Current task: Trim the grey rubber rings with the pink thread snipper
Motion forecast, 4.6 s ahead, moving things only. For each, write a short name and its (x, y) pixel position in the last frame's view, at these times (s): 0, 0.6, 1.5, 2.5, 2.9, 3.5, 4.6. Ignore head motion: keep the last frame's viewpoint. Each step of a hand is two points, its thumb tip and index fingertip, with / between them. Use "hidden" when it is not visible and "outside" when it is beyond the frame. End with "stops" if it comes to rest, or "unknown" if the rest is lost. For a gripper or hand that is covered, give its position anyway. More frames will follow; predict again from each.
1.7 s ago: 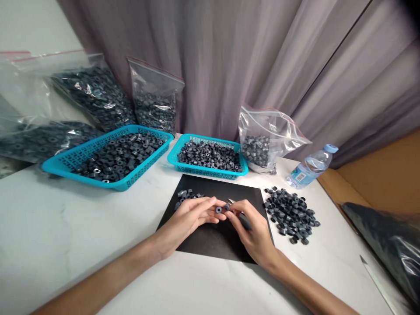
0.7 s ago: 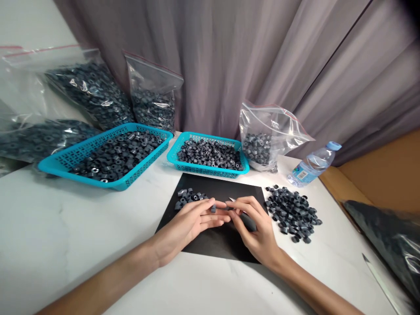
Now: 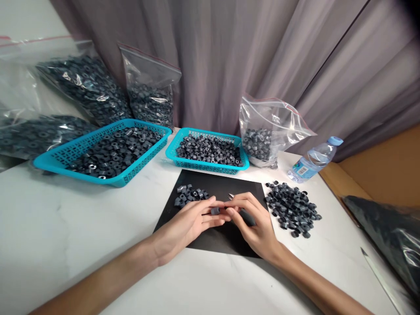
left hand: (218, 198)/(227, 204) (220, 201)/(230, 199) (216, 202)/(228, 203) (187, 174)/(191, 182) (196, 190)/(194, 196) (195, 188)/(191, 194) (209, 195)/(207, 202)
right hand: (233, 211)/(225, 206) (234, 211)/(229, 204) (236, 210)/(232, 204) (215, 225)/(204, 208) (215, 226)/(208, 225) (223, 214)/(223, 214) (224, 210)/(222, 207)

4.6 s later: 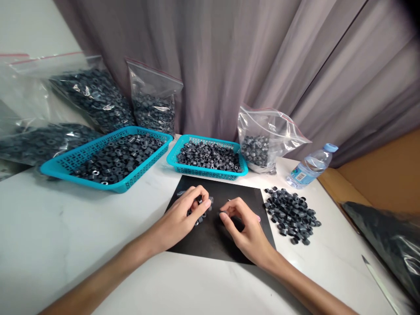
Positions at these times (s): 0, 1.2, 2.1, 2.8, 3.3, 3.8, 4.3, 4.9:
handful of grey rubber rings: hidden (211, 211) (217, 214) (213, 217) (215, 216) (215, 217) (217, 219) (217, 223)
left hand: (210, 201)/(207, 208) (221, 211)/(225, 209) (218, 207)/(226, 208) (218, 207)/(226, 208) (216, 205)/(227, 211) (217, 202)/(229, 212) (219, 206)/(227, 213) (221, 206)/(231, 219)
right hand: (224, 216)/(222, 213) (233, 212)/(231, 207) (232, 214)/(228, 207) (234, 217)/(230, 211) (230, 220)/(221, 208) (232, 219)/(222, 207) (228, 221)/(225, 212) (229, 217)/(225, 216)

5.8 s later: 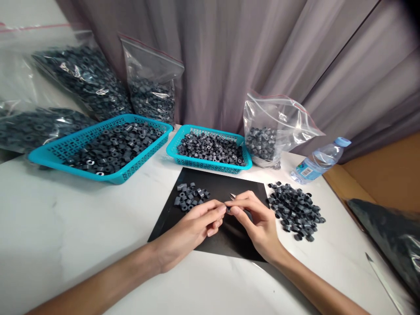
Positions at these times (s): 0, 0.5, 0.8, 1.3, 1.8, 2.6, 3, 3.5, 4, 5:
pink thread snipper: (240, 201) (244, 203) (245, 190) (242, 211) (244, 214) (244, 213) (250, 212) (250, 208) (244, 193) (242, 206)
handful of grey rubber rings: (215, 218) (213, 217) (212, 217) hidden hidden hidden hidden hidden (206, 207) (186, 198)
grey rubber ring: (228, 210) (227, 206) (223, 201) (220, 197) (226, 202) (226, 203) (225, 203) (225, 203) (211, 197) hidden
left hand: (229, 205)/(229, 217) (226, 205)/(226, 211) (219, 201)/(223, 208) (216, 199)/(218, 205) (222, 203)/(227, 204) (225, 203)/(229, 207) (224, 202)/(227, 206) (224, 203)/(228, 205) (212, 196)/(215, 201) (198, 178)/(203, 190)
right hand: (234, 209)/(226, 204) (240, 206)/(240, 200) (249, 194)/(246, 200) (238, 216)/(232, 197) (239, 220)/(234, 199) (238, 218)/(233, 199) (245, 213)/(239, 196) (244, 209)/(239, 190) (241, 196)/(239, 190) (217, 219)/(213, 213)

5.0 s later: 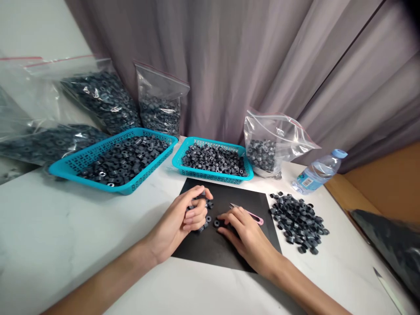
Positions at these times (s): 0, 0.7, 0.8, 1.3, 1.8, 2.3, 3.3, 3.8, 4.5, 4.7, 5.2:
handful of grey rubber rings: (193, 208) (212, 231) (212, 231) (182, 199) (197, 213) (201, 213) (205, 218) (205, 215) (204, 212) (206, 215) (212, 218)
left hand: (204, 188)/(209, 200) (220, 209)/(225, 227) (218, 208)/(225, 224) (196, 181)/(187, 198) (211, 196)/(212, 210) (216, 209)/(213, 223) (228, 219)/(225, 226) (225, 215)/(226, 220) (224, 214)/(222, 216) (227, 218)/(224, 219) (229, 224)/(223, 221)
right hand: (222, 229)/(217, 222) (228, 224)/(220, 215) (228, 224)/(218, 213) (212, 247)/(194, 235) (218, 235)/(209, 230) (224, 235)/(222, 231) (232, 224)/(230, 217) (230, 225)/(230, 218) (235, 223)/(230, 213) (234, 223)/(229, 213) (235, 223)/(228, 217)

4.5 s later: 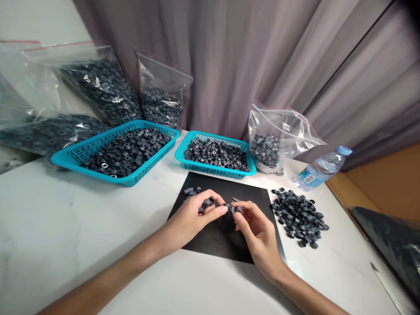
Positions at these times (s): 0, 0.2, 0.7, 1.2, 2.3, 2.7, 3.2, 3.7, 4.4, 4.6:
handful of grey rubber rings: (207, 205) (209, 207) (215, 210) (216, 210) (217, 228) (217, 227) (205, 208) hidden hidden hidden
left hand: (227, 207)/(224, 209) (230, 210)/(227, 211) (232, 217)/(225, 214) (231, 213)/(226, 214) (224, 208)/(232, 218) (227, 208)/(231, 216) (215, 190)/(212, 207) (290, 106)/(288, 116) (284, 125)/(284, 120) (286, 120)/(287, 118)
right hand: (237, 215)/(232, 206) (236, 216)/(231, 206) (237, 215)/(230, 210) (239, 214)/(234, 208) (221, 232)/(219, 212) (229, 217)/(226, 209) (244, 201)/(240, 207) (233, 200)/(230, 206) stops

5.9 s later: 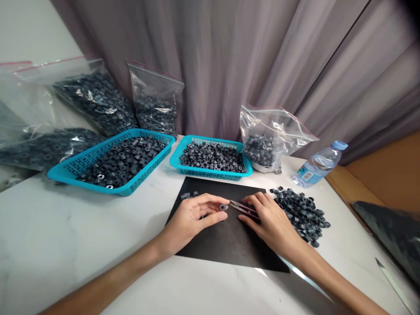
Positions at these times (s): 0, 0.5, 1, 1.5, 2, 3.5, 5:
pink thread snipper: (245, 208) (248, 198) (243, 216) stops
grey rubber ring: (223, 207) (224, 208) (224, 210) (226, 211) (227, 211) (228, 215) (229, 215)
left hand: (228, 213)/(230, 203) (226, 213)/(235, 203) (222, 211)/(236, 201) (224, 214)/(237, 201) (229, 216)/(237, 204) (225, 214)/(232, 209) (229, 215)/(234, 211)
right hand: (241, 213)/(243, 205) (253, 204)/(247, 205) (245, 221)/(239, 207) (245, 223)/(240, 207) (245, 224)/(242, 204) (246, 220)/(244, 204) (245, 220)/(242, 203)

